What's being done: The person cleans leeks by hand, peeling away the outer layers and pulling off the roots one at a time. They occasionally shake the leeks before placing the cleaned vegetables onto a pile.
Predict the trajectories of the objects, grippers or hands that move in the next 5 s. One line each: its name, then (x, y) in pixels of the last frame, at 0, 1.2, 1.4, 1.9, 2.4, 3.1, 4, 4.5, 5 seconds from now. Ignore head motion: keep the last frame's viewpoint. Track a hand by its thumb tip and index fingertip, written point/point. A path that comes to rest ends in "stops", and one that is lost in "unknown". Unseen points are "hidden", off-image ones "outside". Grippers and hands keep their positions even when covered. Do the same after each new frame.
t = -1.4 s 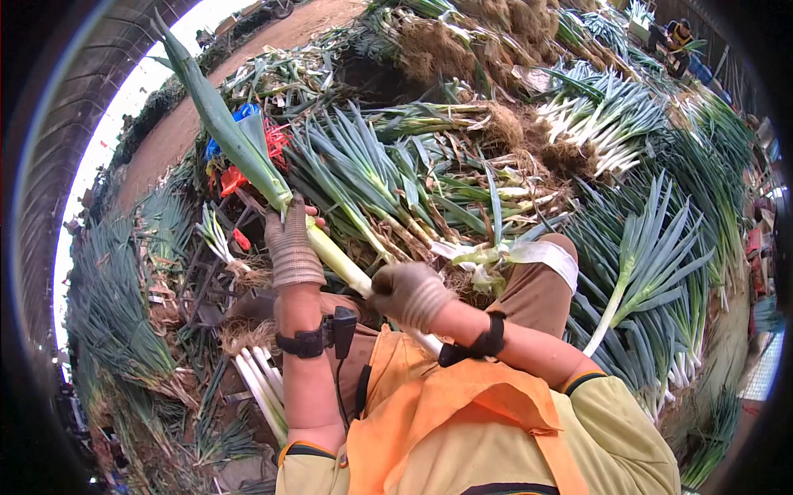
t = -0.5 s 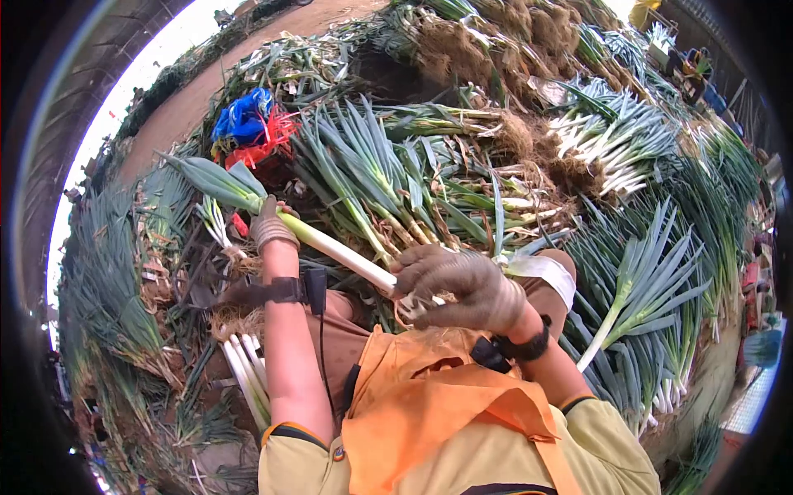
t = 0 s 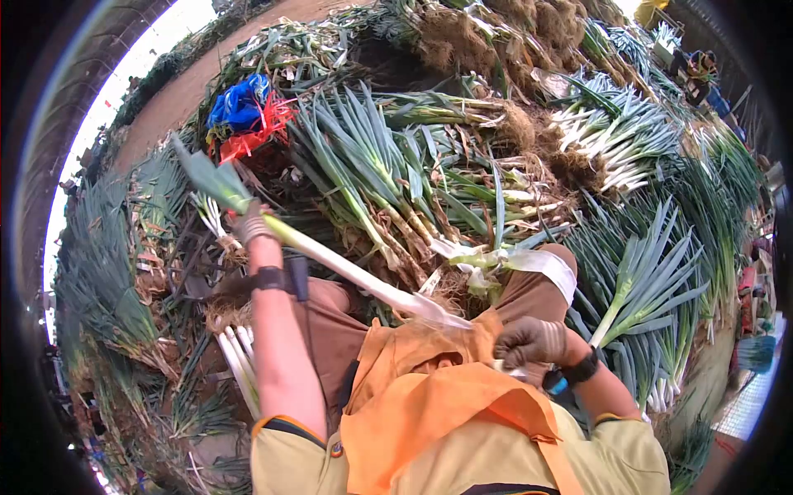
long leek with white stalk: (278, 229) (293, 264) (311, 265) (316, 274) (317, 273) (335, 254) (333, 265) (332, 271) (379, 273)
left hand: (255, 197)/(251, 203) (270, 233)/(273, 240) (289, 229)/(287, 236) (293, 238)/(287, 243) (295, 238)/(289, 244) (319, 228)/(313, 233) (327, 235)/(303, 241) (310, 240)/(298, 248) (338, 270)/(341, 267)
right hand: (505, 366)/(499, 360) (422, 340)/(419, 323) (433, 348)/(433, 333) (431, 347)/(433, 332) (433, 345)/(433, 336) (447, 342)/(447, 333) (453, 345)/(457, 332) (461, 340)/(469, 337) (535, 263)/(527, 254)

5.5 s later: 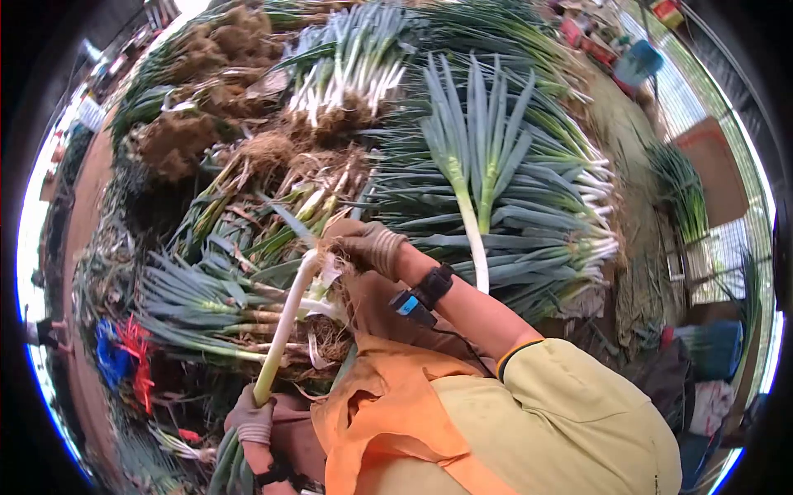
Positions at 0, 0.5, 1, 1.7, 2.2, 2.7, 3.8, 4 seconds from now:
long leek with white stalk: (268, 375) (251, 376) (249, 424) (223, 410) (202, 203) (389, 157) (444, 206) (444, 206)
slender leek: (204, 346) (204, 346) (204, 346) (204, 346) (204, 346) (204, 346) (242, 373) (228, 378)
left hand: (272, 401)/(255, 384) (280, 392)/(266, 390) (259, 447)/(259, 439) (229, 425)/(210, 413) (271, 345)/(267, 329) (331, 371)/(339, 367) (236, 381)/(245, 368) (208, 374)/(216, 366)
right hand: (338, 244)/(336, 247) (408, 247)/(403, 250) (260, 359)/(255, 357) (274, 376)/(269, 369) (240, 187)/(241, 188) (398, 140)/(391, 139) (288, 395)/(289, 387) (283, 398)/(282, 391)

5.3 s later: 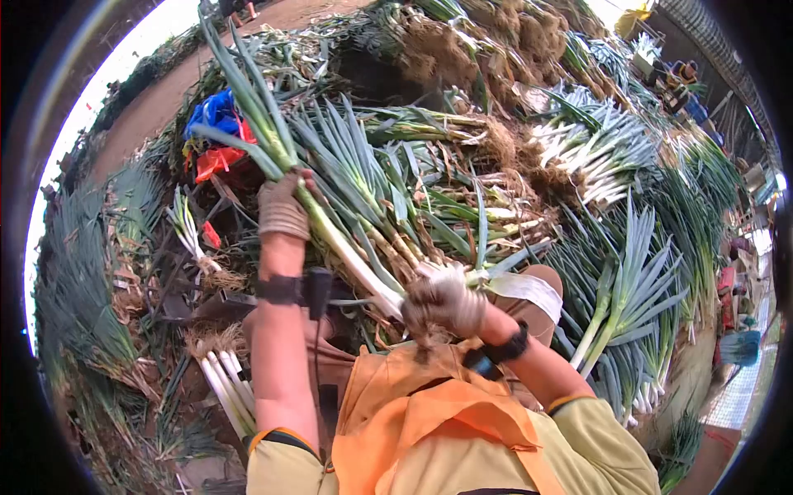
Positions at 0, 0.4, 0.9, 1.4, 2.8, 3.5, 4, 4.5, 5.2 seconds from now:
slender leek: (310, 204) (259, 187) (251, 221) (349, 232) (361, 240) (305, 225) (255, 228) (302, 224) (356, 232)
left hand: (293, 166)/(300, 168) (232, 151)/(237, 150) (217, 188)/(226, 191) (333, 211)/(345, 209) (341, 222)/(349, 228) (274, 178)/(297, 168) (227, 192)/(231, 196) (295, 197)/(289, 194) (341, 211)/(348, 201)
right hand: (410, 317)/(411, 323) (389, 256)/(371, 230) (500, 347)/(505, 351) (404, 335)/(406, 328) (425, 327)/(421, 311) (438, 298)/(417, 270) (524, 368)/(519, 366) (403, 307)/(403, 277) (430, 330)/(432, 321)

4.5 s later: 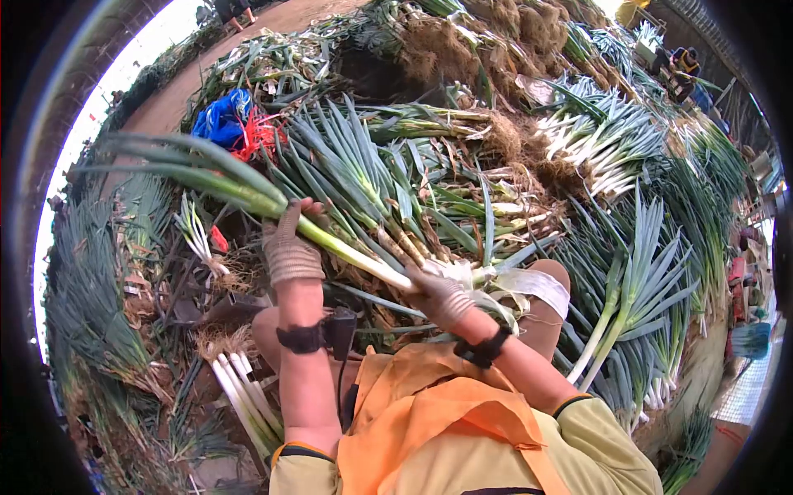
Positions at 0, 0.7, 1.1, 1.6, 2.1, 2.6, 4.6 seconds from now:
slender leek: (304, 226) (367, 232) (375, 230) (322, 210) (255, 210) (257, 274) (319, 236)
left hand: (293, 201)/(288, 198) (340, 212)/(348, 202) (357, 206)/(351, 204) (289, 174)/(290, 177) (242, 182)/(232, 184) (265, 252)/(266, 252) (371, 323)/(372, 310)
right hand: (406, 306)/(406, 276) (434, 329)/(437, 320) (436, 338)/(442, 333) (456, 360)/(456, 349) (478, 322)/(476, 274) (409, 328)/(405, 315) (356, 211)/(348, 232)

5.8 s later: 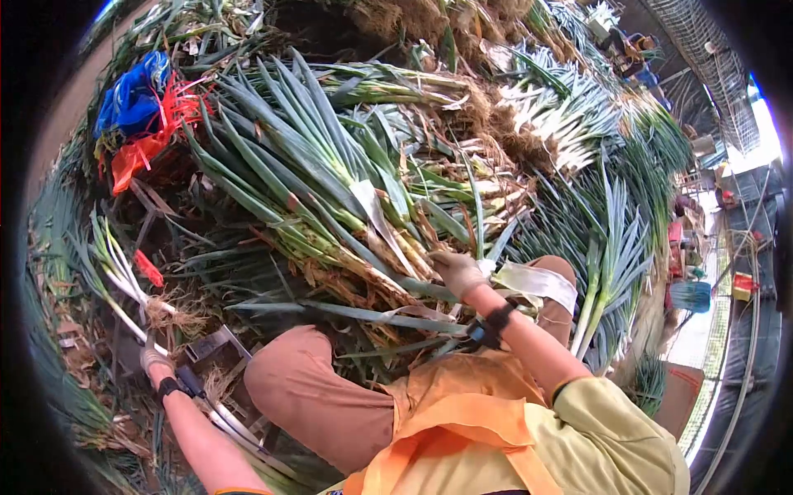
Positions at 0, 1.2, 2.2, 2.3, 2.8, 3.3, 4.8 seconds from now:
thick leek with roots: (325, 247) (351, 259) (396, 257) (396, 272) (394, 267) (428, 287) (506, 262)
left hand: (149, 334)/(155, 338) (394, 295)/(399, 289) (431, 298)/(422, 287) (414, 294)/(411, 278) (385, 272)/(400, 268) (438, 284)/(444, 282) (595, 326)/(564, 263)
right hand: (436, 263)/(431, 256) (439, 337)/(426, 318) (490, 347)/(480, 331) (502, 361)/(494, 341) (490, 359)/(490, 350) (514, 352)/(500, 354) (574, 410)/(569, 376)

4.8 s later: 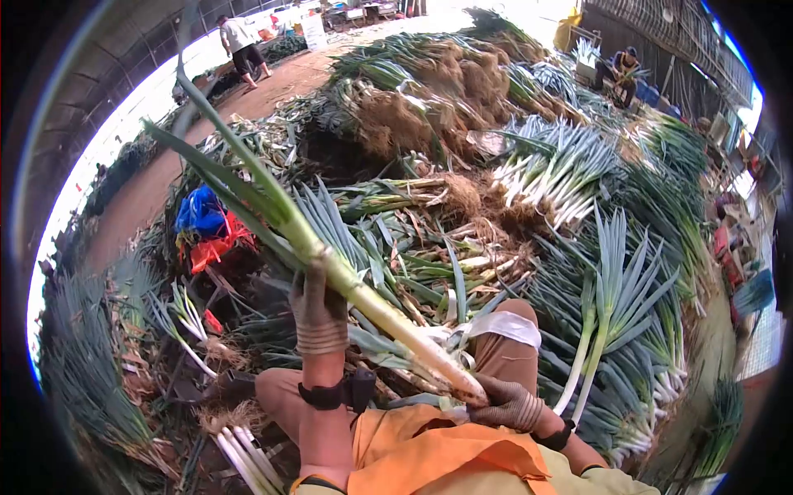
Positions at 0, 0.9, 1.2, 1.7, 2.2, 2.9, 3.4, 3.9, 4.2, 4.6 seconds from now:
thick leek with roots: (337, 272) (279, 268) (250, 270) (237, 345) (248, 324) (249, 326) (260, 358) (263, 362) (254, 367) (269, 333)
left hand: (306, 268)/(323, 255) (415, 366)/(411, 361) (285, 314)/(301, 295) (215, 334)/(234, 303) (230, 297)/(234, 300) (228, 312)/(235, 313) (237, 338)/(243, 345) (236, 338)/(242, 346) (228, 343)/(234, 349) (241, 299)/(244, 307)
right hand: (471, 418)/(460, 382) (410, 417)/(412, 411) (386, 402)/(381, 384) (371, 415)/(369, 413) (368, 372)/(366, 366) (346, 361)/(334, 365) (403, 398)/(392, 398) (464, 411)/(454, 407) (508, 324)/(497, 322) (379, 350)/(365, 317)

